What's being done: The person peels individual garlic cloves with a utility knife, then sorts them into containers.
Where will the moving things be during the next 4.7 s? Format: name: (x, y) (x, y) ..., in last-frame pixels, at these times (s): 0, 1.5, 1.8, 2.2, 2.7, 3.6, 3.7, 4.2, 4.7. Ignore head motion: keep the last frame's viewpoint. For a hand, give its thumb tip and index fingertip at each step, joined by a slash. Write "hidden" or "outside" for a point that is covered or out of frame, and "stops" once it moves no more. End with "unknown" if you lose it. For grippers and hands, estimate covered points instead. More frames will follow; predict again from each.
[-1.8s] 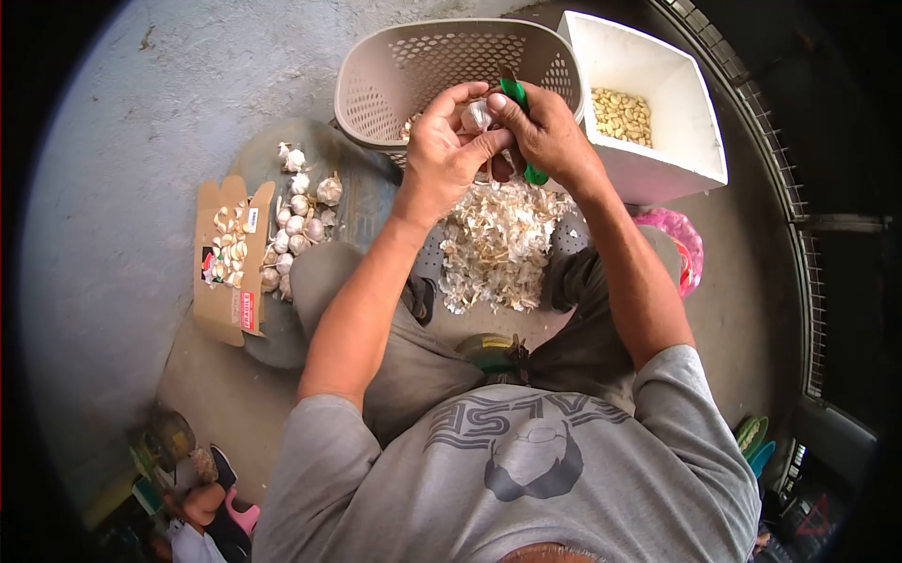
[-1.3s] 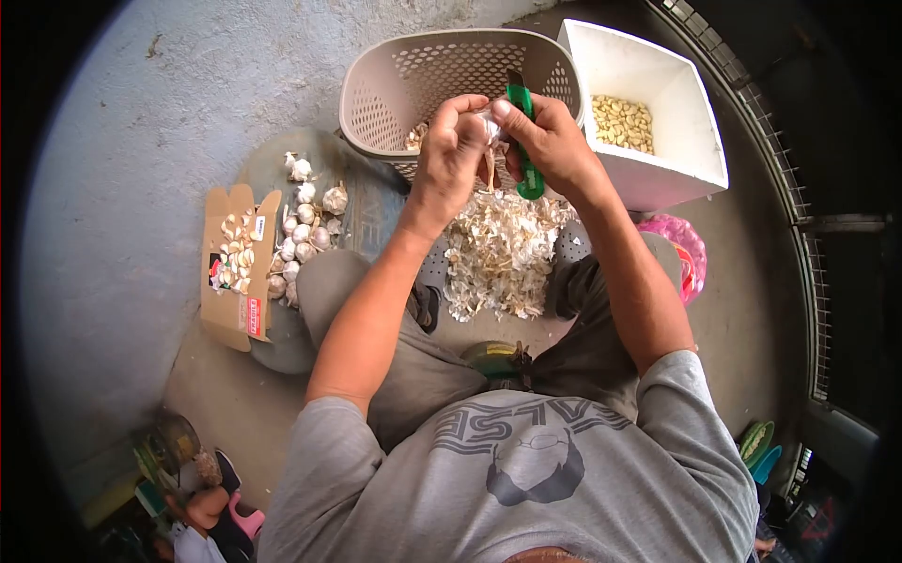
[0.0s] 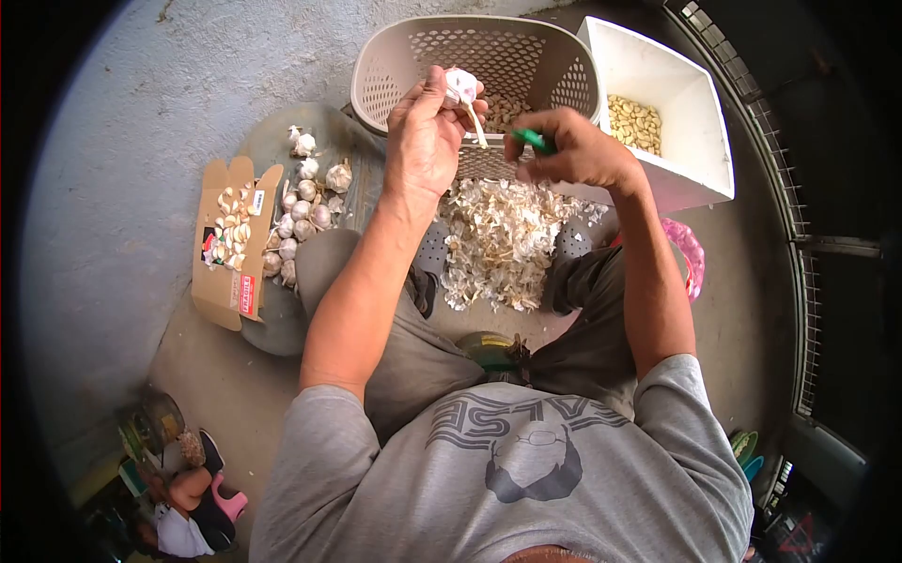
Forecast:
garlic bulb with long stem: (458, 89) (499, 119) (504, 105) (511, 128) (469, 107) (476, 108) (478, 106) (478, 120) (483, 112)
green utility knife: (533, 141) (533, 108) (548, 119) (549, 114) (539, 89) (507, 110) (509, 107) (570, 95) (536, 116)
left hand: (434, 72)/(463, 74) (473, 97)/(501, 113) (489, 98)/(513, 100) (494, 103)/(513, 124) (452, 82)/(477, 99) (469, 72)/(483, 87) (471, 69)/(481, 74) (474, 77)/(489, 94) (476, 82)/(485, 105)
right hand: (514, 165)/(515, 157) (505, 115)/(502, 96) (516, 98)/(508, 93) (512, 98)/(513, 102) (517, 92)/(523, 90) (502, 121)/(514, 112) (505, 117)/(516, 110) (533, 106)/(536, 77) (509, 128)/(519, 124)

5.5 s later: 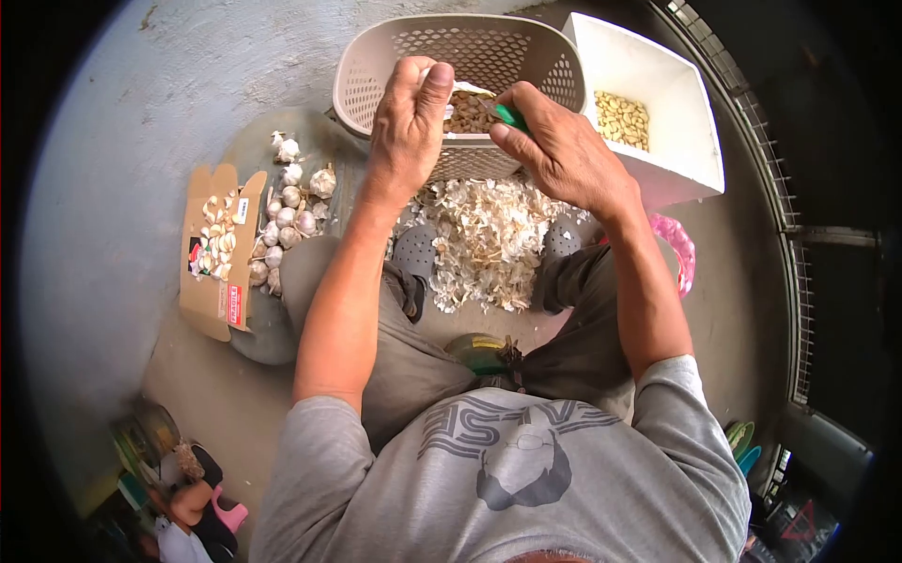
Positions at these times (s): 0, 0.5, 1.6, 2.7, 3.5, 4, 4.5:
garlic bulb with long stem: (445, 99) (456, 88) (458, 121) (470, 122) (482, 124) (487, 115) (491, 113)
green utility knife: (507, 117) (503, 111) (495, 132) (522, 103) (527, 147) (540, 143) (540, 140)
left hand: (440, 67)/(446, 76) (468, 83)/(466, 82) (457, 97)/(456, 109) (462, 91)/(474, 112) (473, 96)/(485, 118) (487, 98)/(484, 96) (501, 137)/(504, 120)
right hand: (494, 130)/(518, 122) (500, 124)/(517, 124) (511, 145)/(514, 143) (500, 119)/(502, 117) (498, 119)/(492, 141) (510, 106)/(507, 132) (505, 109)/(504, 129)

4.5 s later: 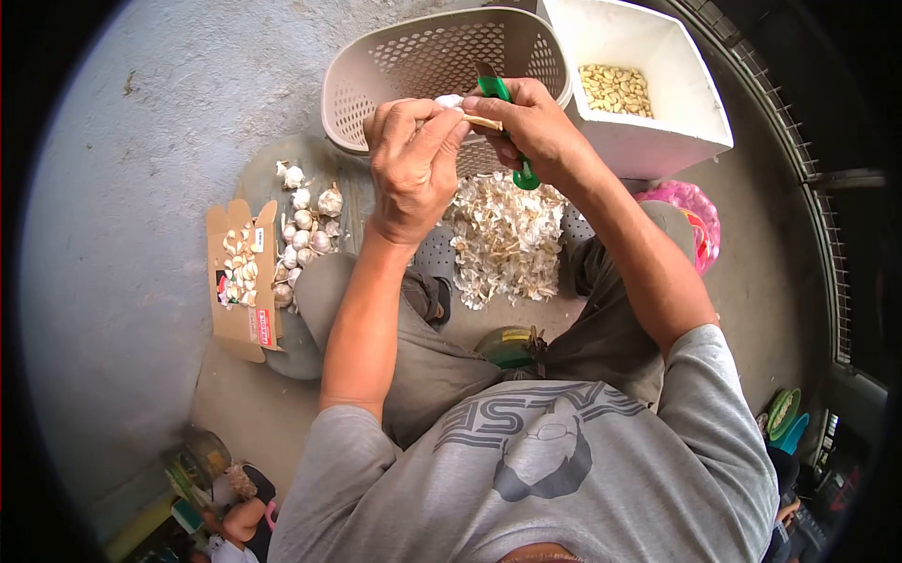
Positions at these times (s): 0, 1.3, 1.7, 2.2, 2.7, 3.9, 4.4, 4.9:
garlic bulb with long stem: (451, 108) (445, 139) (442, 146) (440, 154) (423, 147) (442, 113) (446, 135) (478, 114)
green utility knife: (507, 124) (476, 94) (472, 105) (475, 113) (464, 124) (483, 125) (472, 127) (515, 111)
left hand: (465, 130)/(461, 113) (431, 106)/(439, 97) (426, 113)/(438, 108) (427, 118)/(432, 114) (409, 112)/(414, 109) (430, 104)/(434, 94) (412, 110)/(423, 116) (482, 157)/(476, 148)
right hand: (465, 102)/(470, 121) (444, 108)/(453, 103) (450, 112)/(457, 109) (432, 104)/(441, 112) (423, 152)/(443, 138) (436, 115)/(439, 101) (430, 159)/(428, 113) (477, 137)/(473, 100)

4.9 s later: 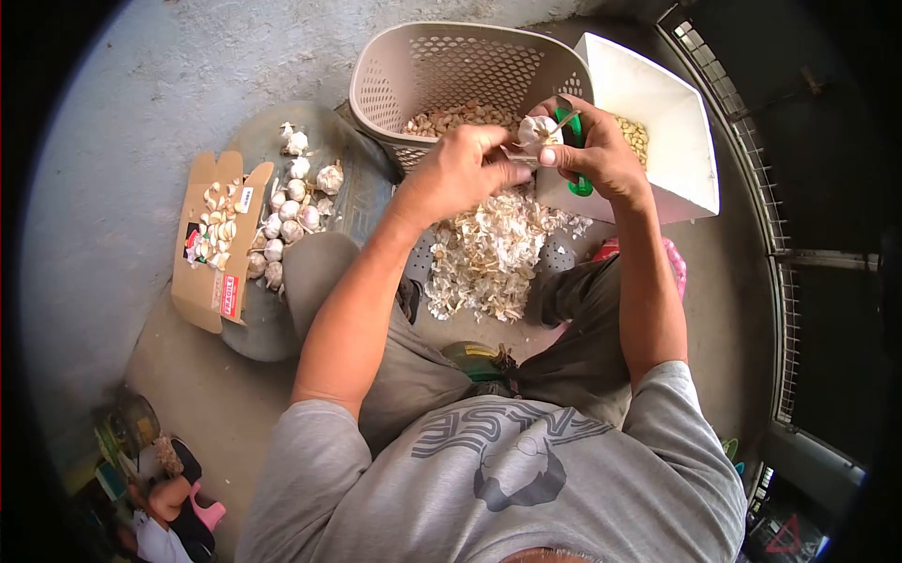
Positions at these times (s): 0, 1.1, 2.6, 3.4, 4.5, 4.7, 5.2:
garlic bulb with long stem: (538, 135) (520, 144) (508, 144) (469, 148) (499, 180) (494, 175) (485, 152)
green utility knife: (572, 144) (553, 149) (534, 142) (552, 148) (554, 144) (544, 147) (535, 155)
left hand: (527, 175)/(519, 165) (491, 138)/(499, 130) (485, 130)/(503, 132) (459, 110)/(471, 116) (511, 130)/(519, 145) (503, 123)/(514, 135) (482, 117)/(494, 123)
right hand: (536, 156)/(533, 120) (515, 164)/(520, 130) (491, 152)/(508, 126) (499, 153)/(496, 119) (521, 119)/(519, 116) (508, 131)/(514, 129) (512, 120)/(510, 117)

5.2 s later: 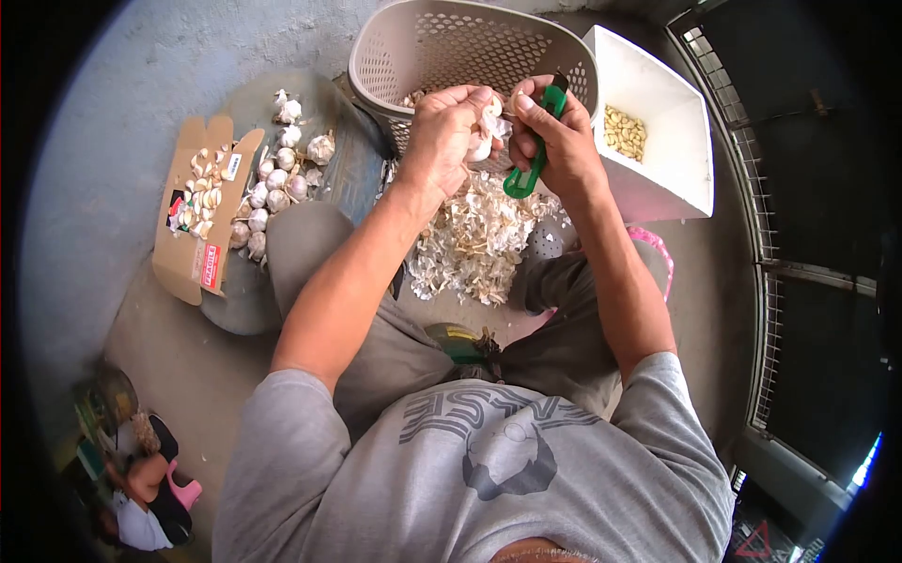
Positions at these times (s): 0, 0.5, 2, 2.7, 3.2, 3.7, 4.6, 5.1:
garlic bulb with long stem: (488, 129) (491, 139) (500, 152) (498, 140) (495, 147) (484, 149) (490, 157) (484, 144)
green utility knife: (540, 137) (548, 134) (564, 134) (553, 126) (560, 136) (554, 132) (542, 149) (535, 152)
left hand: (488, 93)/(499, 101) (498, 97)/(508, 109) (513, 116)/(516, 126) (509, 99)/(510, 109) (508, 104)/(512, 115) (483, 94)/(500, 108) (481, 76)/(505, 107) (460, 69)/(497, 95)
right hand: (519, 99)/(517, 96) (527, 100)/(518, 100) (539, 113)/(534, 110) (514, 113)/(514, 107) (540, 107)/(540, 112) (512, 120)/(509, 105) (506, 144)/(505, 143) (488, 143)/(495, 143)

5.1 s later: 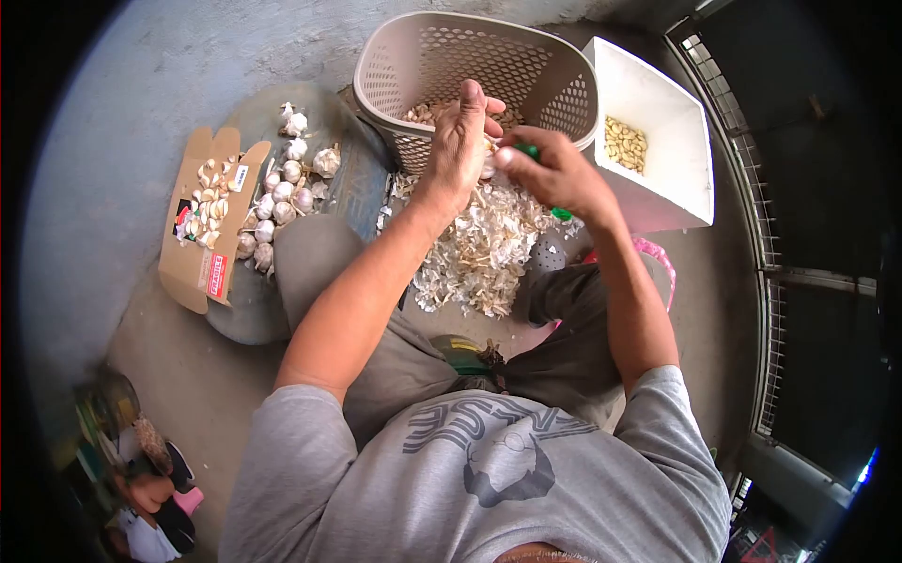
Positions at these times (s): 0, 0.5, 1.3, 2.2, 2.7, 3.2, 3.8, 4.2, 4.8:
garlic bulb with long stem: (488, 159) (489, 134) (503, 123) (498, 127) (479, 118) (480, 129) (480, 114) stops
green utility knife: (537, 166) (527, 160) (537, 187) (514, 148) (500, 126) (516, 182) (529, 119) (508, 136) (505, 131)
left hand: (464, 85)/(499, 110) (467, 93)/(490, 100) (490, 112)/(506, 126) (485, 103)/(502, 114) (463, 86)/(479, 108) (467, 98)/(481, 124) (463, 92)/(481, 107) (467, 96)/(479, 102) (469, 97)/(483, 105)
right hand: (491, 158)/(498, 158) (488, 144)/(494, 131) (507, 106)/(511, 126) (501, 94)/(507, 126) (467, 117)/(499, 123) (496, 106)/(496, 129) (514, 136)/(517, 113) (506, 147)/(509, 134) (504, 143)/(511, 138)

